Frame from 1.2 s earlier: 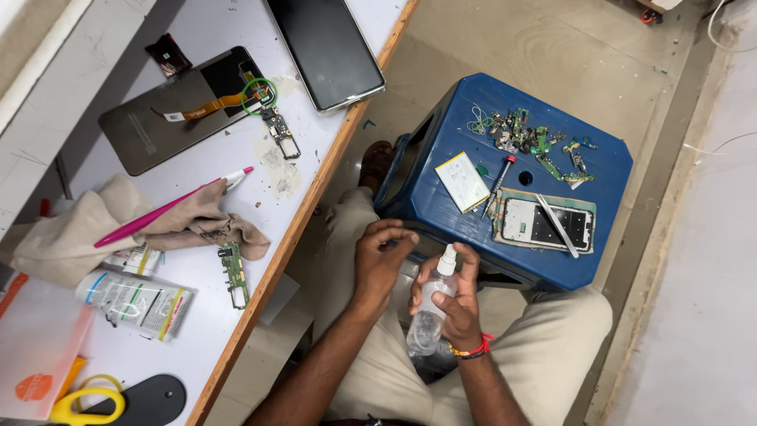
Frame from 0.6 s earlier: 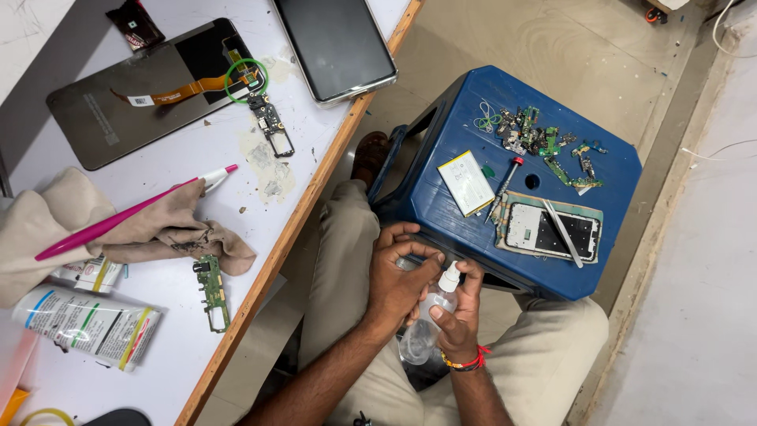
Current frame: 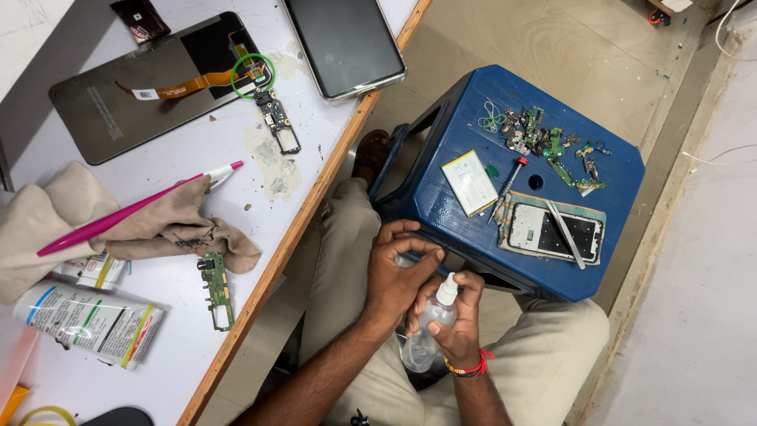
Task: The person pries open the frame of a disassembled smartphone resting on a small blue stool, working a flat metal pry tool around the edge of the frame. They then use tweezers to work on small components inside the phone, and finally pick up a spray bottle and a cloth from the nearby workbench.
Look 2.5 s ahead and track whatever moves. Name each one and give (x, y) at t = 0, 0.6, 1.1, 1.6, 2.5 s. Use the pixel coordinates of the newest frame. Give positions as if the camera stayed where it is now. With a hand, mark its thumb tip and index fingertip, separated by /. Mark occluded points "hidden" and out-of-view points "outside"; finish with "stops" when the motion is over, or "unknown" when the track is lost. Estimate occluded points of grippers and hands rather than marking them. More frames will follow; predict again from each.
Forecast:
clear spray bottle with white nozzle: (433, 323) (438, 318) (457, 313) (436, 331) (435, 337)
left hand: (440, 257)/(435, 256) (440, 266)/(446, 266) (474, 325)/(478, 321) (458, 305)/(462, 304) (457, 307)/(461, 305)
right hand: (432, 323)/(456, 274) (437, 319)/(462, 271) (457, 328)/(473, 279) (423, 341)/(444, 291) (422, 347)/(442, 298)

